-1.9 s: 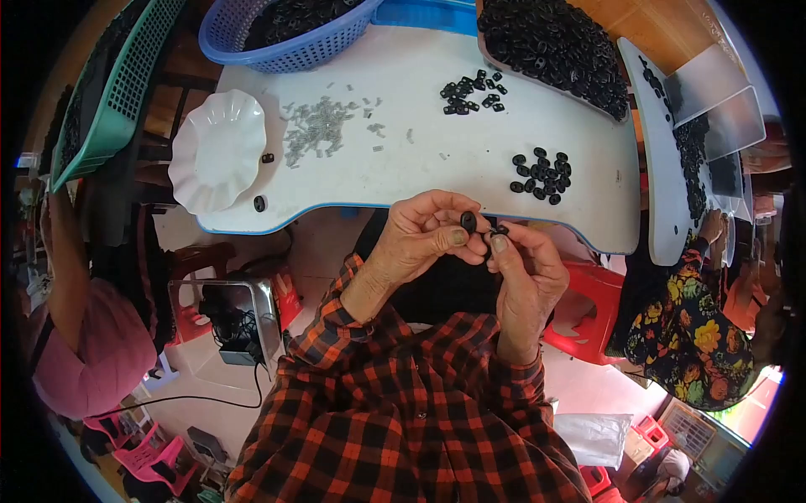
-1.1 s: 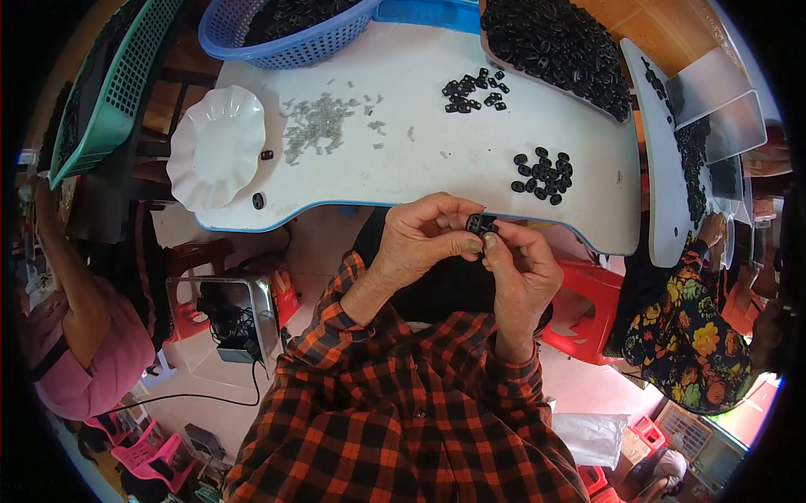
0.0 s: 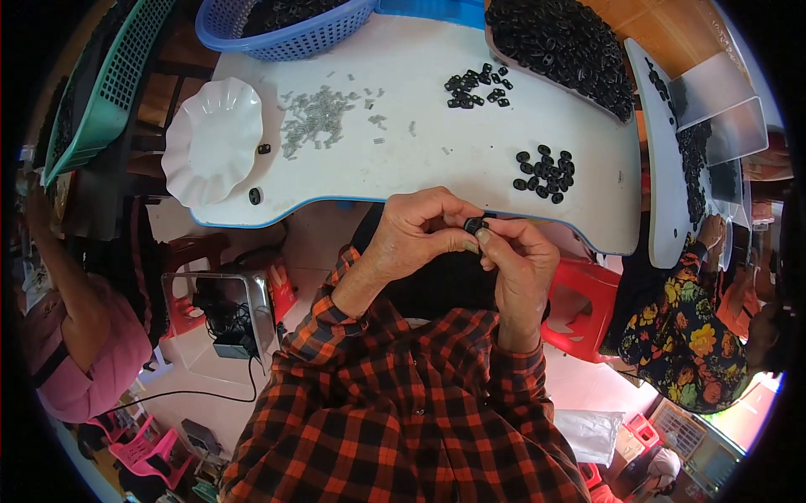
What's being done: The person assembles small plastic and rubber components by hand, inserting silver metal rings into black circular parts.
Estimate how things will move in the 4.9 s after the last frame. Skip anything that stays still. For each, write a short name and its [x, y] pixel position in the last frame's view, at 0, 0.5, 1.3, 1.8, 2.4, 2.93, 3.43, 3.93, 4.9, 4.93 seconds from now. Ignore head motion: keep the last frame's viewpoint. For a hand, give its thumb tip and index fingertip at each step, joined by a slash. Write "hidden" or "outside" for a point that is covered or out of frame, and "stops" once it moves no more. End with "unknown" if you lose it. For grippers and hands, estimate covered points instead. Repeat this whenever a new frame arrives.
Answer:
black oval plastic cap: [474, 226] [467, 227] [464, 224] [460, 229] [465, 234] [472, 259] [459, 233] [401, 136] hidden hidden
black slotted plastic insert: [482, 225] [475, 226] [470, 224] [465, 229] [469, 235] [474, 260] [462, 234] [402, 137] hidden hidden
left hand: [472, 240]/[477, 214] [467, 240]/[470, 214] [465, 240]/[468, 213] [459, 242]/[463, 217] [463, 248]/[468, 225] [470, 275]/[474, 253] [456, 253]/[463, 224] [402, 151]/[400, 125] [381, 151]/[382, 139] [388, 152]/[389, 139]
right hand: [487, 233]/[489, 224] [484, 230]/[484, 221] [482, 230]/[481, 223] [477, 231]/[476, 227] [473, 238]/[476, 235] [474, 263]/[482, 259] [477, 238]/[472, 237] [460, 236]/[459, 236] [445, 241]/[447, 240] [444, 241]/[447, 240]

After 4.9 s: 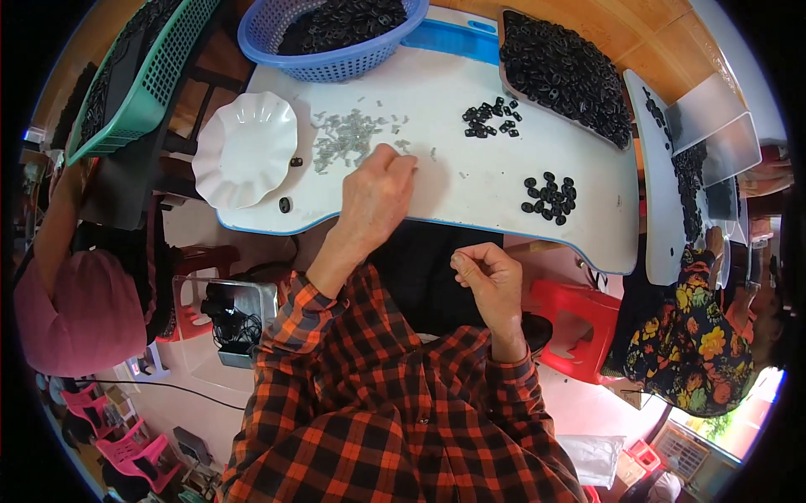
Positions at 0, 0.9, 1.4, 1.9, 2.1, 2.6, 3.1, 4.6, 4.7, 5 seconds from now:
tiny silver metal ring: [463, 175] hidden hidden hidden hidden [490, 238] [487, 243] [468, 220] stops
left hand: [410, 173]/[412, 162] [446, 182]/[448, 176] [447, 181]/[451, 173] [453, 175]/[459, 165] [451, 177]/[457, 167] [475, 233]/[475, 230] [473, 241]/[482, 248] [462, 225]/[467, 225] stops

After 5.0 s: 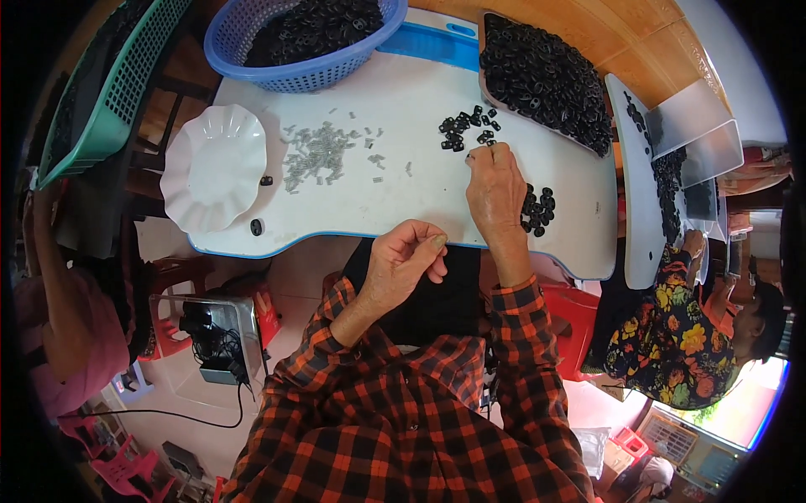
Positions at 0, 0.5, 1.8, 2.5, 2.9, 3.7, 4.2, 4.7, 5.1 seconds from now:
black slotted plastic insert: [470, 157] [456, 214] hidden [453, 244] stops
right hand: [478, 164]/[477, 160] [465, 212]/[459, 212] unknown

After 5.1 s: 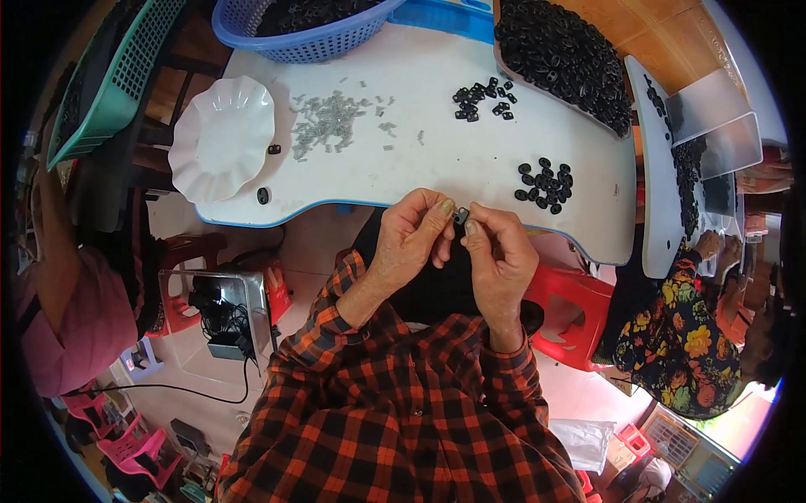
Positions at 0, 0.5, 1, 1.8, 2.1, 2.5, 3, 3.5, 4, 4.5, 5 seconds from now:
tiny silver metal ring: [461, 211] hidden hidden [490, 230] [496, 231] [483, 244] [477, 241] [479, 241] [481, 239] [480, 238] [495, 240]
black slotted plastic insert: [461, 216] [472, 222] [483, 227] [496, 235] [502, 232] [490, 244] [484, 242] [486, 242] [488, 240] [486, 240] [499, 240]
black slotted plastic insert: [461, 114] [461, 114] [461, 114] [461, 114] [461, 114] [461, 114] [458, 110] hidden hidden hidden [458, 172]
left hand: [445, 204]/[452, 214] [453, 213]/[457, 223] [474, 222]/[474, 232] [477, 205]/[474, 207] [477, 200]/[474, 202] [456, 151]/[450, 151] [455, 118]/[451, 109] [457, 120]/[450, 115] [465, 165]/[464, 157] [476, 178]/[476, 171] [515, 200]/[519, 188]
right hand: [473, 226]/[475, 211] [471, 231]/[472, 220] [485, 237]/[489, 228] [499, 239]/[499, 231] [508, 240]/[505, 232] [491, 247]/[496, 237] [485, 247]/[488, 236] [486, 248]/[488, 236] [489, 246]/[491, 236] [487, 245]/[490, 235] [500, 248]/[504, 237]

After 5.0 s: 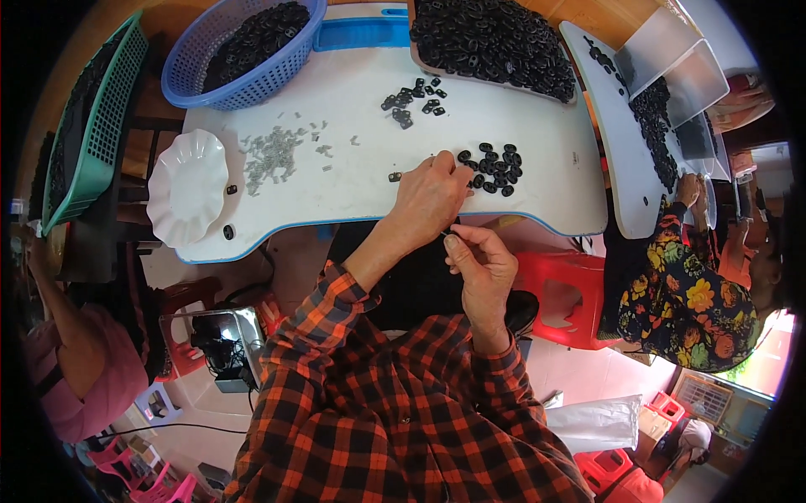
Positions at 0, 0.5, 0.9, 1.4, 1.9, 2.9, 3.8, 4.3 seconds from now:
black oval plastic cap: [469, 185] [460, 189] [440, 193] [425, 202] [432, 212] [423, 207] [403, 198] [392, 193]
left hand: [464, 192]/[465, 178] [458, 196]/[455, 184] [444, 201]/[447, 181] [429, 212]/[435, 189] [435, 223]/[440, 199] [429, 221]/[428, 198] [406, 208]/[406, 190] [426, 224]/[426, 221]

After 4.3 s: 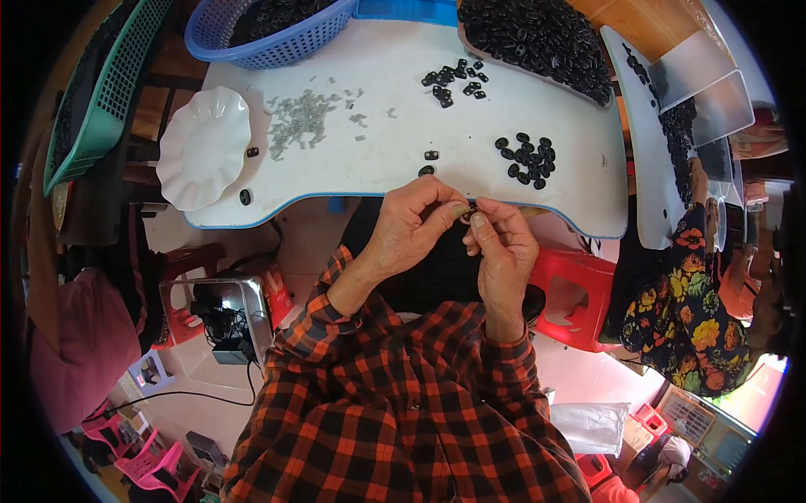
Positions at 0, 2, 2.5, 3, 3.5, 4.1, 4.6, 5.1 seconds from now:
tiny silver metal ring: [469, 206] [485, 220] [489, 219] [488, 221] [471, 226] hidden hidden hidden
black slotted plastic insert: [470, 210] [489, 223] [493, 223] [492, 227] [475, 227] [466, 224] [454, 218] [451, 220]
black oval plastic cap: [501, 143] [501, 143] [492, 167] [480, 194] [461, 214] [453, 213] [444, 216] [442, 221]
left hand: [460, 208]/[459, 204] [478, 168]/[486, 155] [495, 152]/[494, 141] [475, 206]/[482, 186] [451, 226]/[467, 201] [443, 224]/[457, 198] [437, 228]/[449, 201] [435, 235]/[446, 208]
right hand: [478, 218]/[481, 204] [495, 224]/[498, 215] [500, 224]/[502, 215] [501, 232]/[506, 220] [482, 235]/[490, 220] [473, 233]/[480, 217] [460, 233]/[466, 212] [457, 232]/[462, 212]

